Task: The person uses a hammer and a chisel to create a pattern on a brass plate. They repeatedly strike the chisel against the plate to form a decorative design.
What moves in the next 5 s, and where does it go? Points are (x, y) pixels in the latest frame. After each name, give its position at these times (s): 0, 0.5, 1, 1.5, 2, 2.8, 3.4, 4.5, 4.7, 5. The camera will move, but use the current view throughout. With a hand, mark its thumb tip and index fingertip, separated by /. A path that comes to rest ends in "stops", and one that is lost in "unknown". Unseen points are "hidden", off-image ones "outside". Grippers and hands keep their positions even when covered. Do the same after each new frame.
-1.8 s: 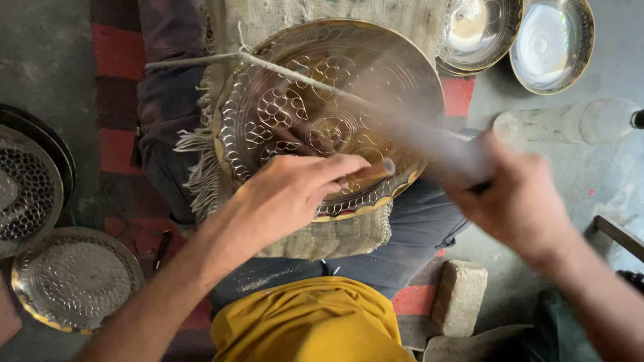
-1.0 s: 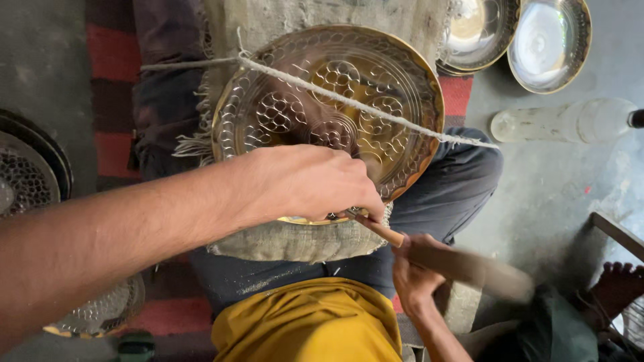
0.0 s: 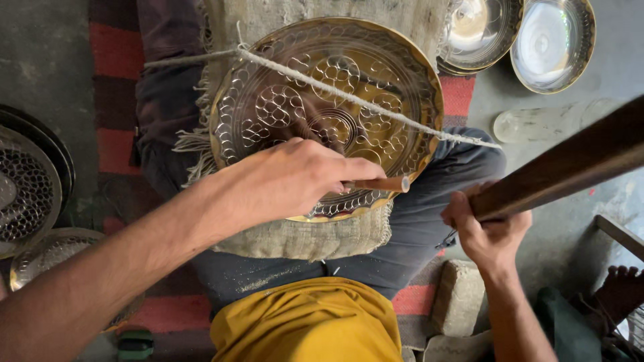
wooden-handled chisel: (372, 184) (350, 168) (294, 178) (299, 176) (366, 178) (388, 190) (385, 191) (297, 176) (297, 175) (302, 175)
dark wooden hammer stick: (558, 169) (402, 144) (319, 119) (331, 138) (451, 129) (487, 197) (432, 187) (326, 105) (233, 67) (339, 135)
left hand: (332, 182)/(383, 174) (332, 185)/(348, 155) (313, 184)/(295, 172) (319, 181)/(307, 165) (336, 190)/(370, 161) (335, 181)/(395, 176) (335, 184)/(387, 179) (320, 178)/(302, 169) (320, 180)/(299, 169) (325, 178)/(309, 170)
right hand: (457, 192)/(459, 203) (453, 178)/(469, 162) (468, 122)/(465, 96) (436, 123)/(429, 98) (454, 170)/(464, 160) (422, 212)/(427, 222) (437, 205)/(451, 199) (467, 110)/(466, 82) (437, 116)/(429, 61) (439, 109)/(436, 93)

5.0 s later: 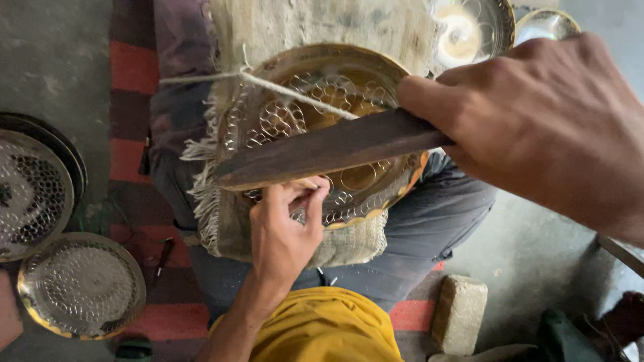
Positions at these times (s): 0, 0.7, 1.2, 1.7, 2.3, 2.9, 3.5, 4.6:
wooden-handled chisel: (302, 185) (377, 188) (384, 188) (382, 189) (316, 167) (292, 181) (299, 177) (386, 174)
dark wooden hammer stick: (337, 147) (486, 162) (517, 199) (542, 163) (369, 102) (320, 129) (329, 140) (476, 166)
left hand: (323, 188)/(308, 180) (345, 198)/(373, 175) (343, 183)/(391, 176) (341, 181)/(386, 175) (325, 185)/(320, 164) (322, 184)/(298, 178) (325, 181)/(309, 176) (362, 184)/(393, 163)
right hand: (431, 124)/(428, 109) (448, 206)/(470, 196) (441, 216)/(444, 223) (456, 197)/(473, 193) (469, 139)/(471, 123) (433, 107)/(424, 81) (417, 109)/(406, 84) (438, 202)/(459, 199)

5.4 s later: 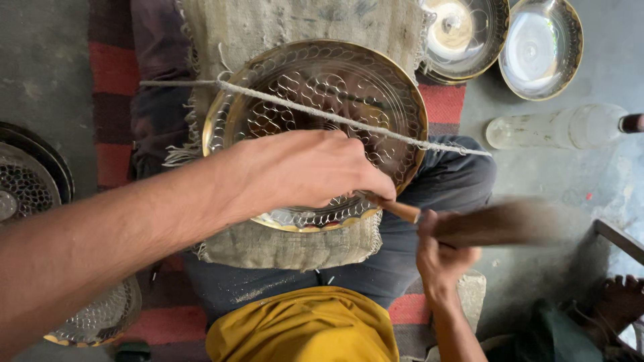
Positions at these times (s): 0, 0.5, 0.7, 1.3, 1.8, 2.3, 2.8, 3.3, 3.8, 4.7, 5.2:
wooden-handled chisel: (392, 207) (364, 168) (340, 162) (304, 161) (392, 185) (370, 170) (378, 175) (359, 164) (295, 156) (216, 153) (355, 152)
dark wooden hammer stick: (488, 225) (487, 137) (461, 74) (351, 116) (553, 149) (446, 170) (488, 154) (592, 88) (413, 114) (544, 60) (488, 175)
left hand: (340, 178)/(386, 191) (339, 184)/(361, 158) (332, 180)/(338, 150) (324, 170)/(320, 148) (338, 170)/(396, 174) (340, 179)/(369, 159) (338, 176)/(382, 158) (336, 182)/(357, 152) (299, 166)/(294, 150) (271, 130)/(247, 121) (337, 171)/(359, 137)
right hand: (428, 211)/(427, 221) (466, 168)/(476, 168) (471, 137)/(493, 129) (464, 132)/(473, 112) (451, 186)/(464, 192) (455, 194)/(479, 188) (454, 192)/(473, 185) (488, 166)/(505, 176) (455, 160)/(472, 140) (456, 115)/(462, 115) (429, 195)/(441, 198)

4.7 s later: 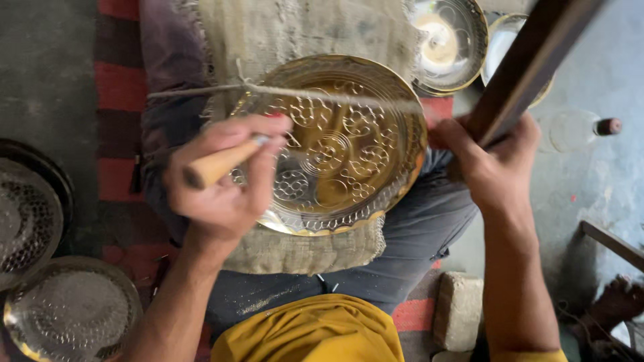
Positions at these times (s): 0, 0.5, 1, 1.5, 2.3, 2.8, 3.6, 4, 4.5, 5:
wooden-handled chisel: (227, 159) (355, 158) (361, 165) (356, 165) (309, 156) (270, 149) (376, 200) (379, 209) (311, 187) (308, 186)
dark wooden hammer stick: (523, 70) (478, 180) (414, 149) (392, 139) (431, 106) (533, 103) (465, 195) (453, 205) (394, 162) (393, 149)
left hand: (278, 138)/(258, 128) (338, 177)/(359, 144) (339, 179)/(367, 151) (337, 181)/(359, 151) (299, 151)/(308, 140) (291, 133)/(288, 123) (335, 196)/(378, 189) (330, 192)/(383, 196) (318, 196)/(309, 179) (320, 200)/(313, 185)
right hand: (447, 122)/(453, 122) (424, 201)/(435, 203) (458, 172)/(471, 172) (449, 167)/(465, 147) (410, 175)/(432, 168) (414, 171)/(421, 171) (418, 212)/(422, 214) (429, 213)/(438, 207) (475, 160)/(483, 150) (469, 164)/(479, 143)

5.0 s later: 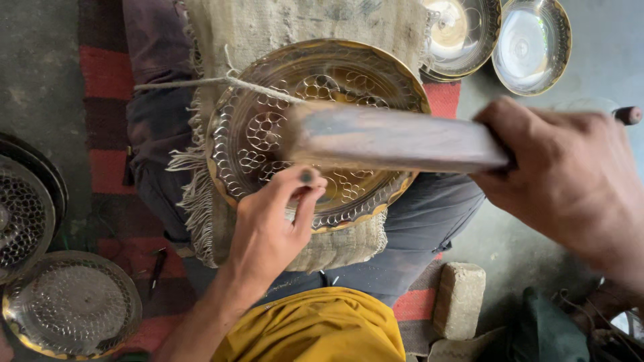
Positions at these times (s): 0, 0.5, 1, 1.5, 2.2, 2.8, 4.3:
wooden-handled chisel: (308, 180) (383, 211) (394, 219) (389, 226) (364, 173) (314, 165) (386, 199)
dark wooden hammer stick: (397, 141) (466, 234) (464, 250) (486, 269) (450, 148) (373, 95) (534, 199)
left hand: (321, 194)/(314, 178) (331, 188)/(379, 192) (337, 199)/(389, 213) (347, 197)/(383, 219) (333, 182)/(363, 160) (325, 181)/(316, 157) (336, 185)/(383, 181)
right hand: (478, 158)/(490, 135) (428, 218)/(437, 232) (410, 240)/(427, 238) (420, 227)/(434, 238) (462, 177)/(479, 146) (446, 134)/(475, 104) (439, 208)/(446, 218)

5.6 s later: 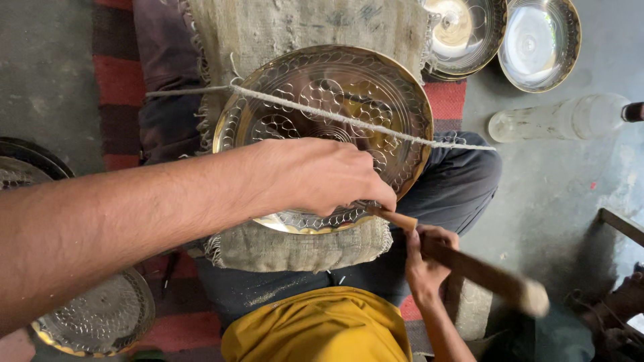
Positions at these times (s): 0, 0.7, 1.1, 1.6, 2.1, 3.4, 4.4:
wooden-handled chisel: (390, 216) (384, 218) (377, 192) (321, 180) (308, 170) (367, 196) (401, 183)
dark wooden hammer stick: (481, 274) (500, 258) (517, 169) (369, 145) (320, 134) (418, 188) (489, 242)
left hand: (336, 203)/(385, 209) (333, 203)/(383, 211) (321, 185)/(376, 180) (320, 188)/(322, 163) (320, 186)/(310, 171) (328, 196)/(377, 182) (346, 178)/(388, 177)
right hand: (414, 228)/(432, 229) (414, 233)/(412, 242) (439, 208)/(442, 214) (467, 145)/(476, 136) (439, 135)/(444, 119) (431, 207)/(446, 196) (417, 219)/(421, 226)

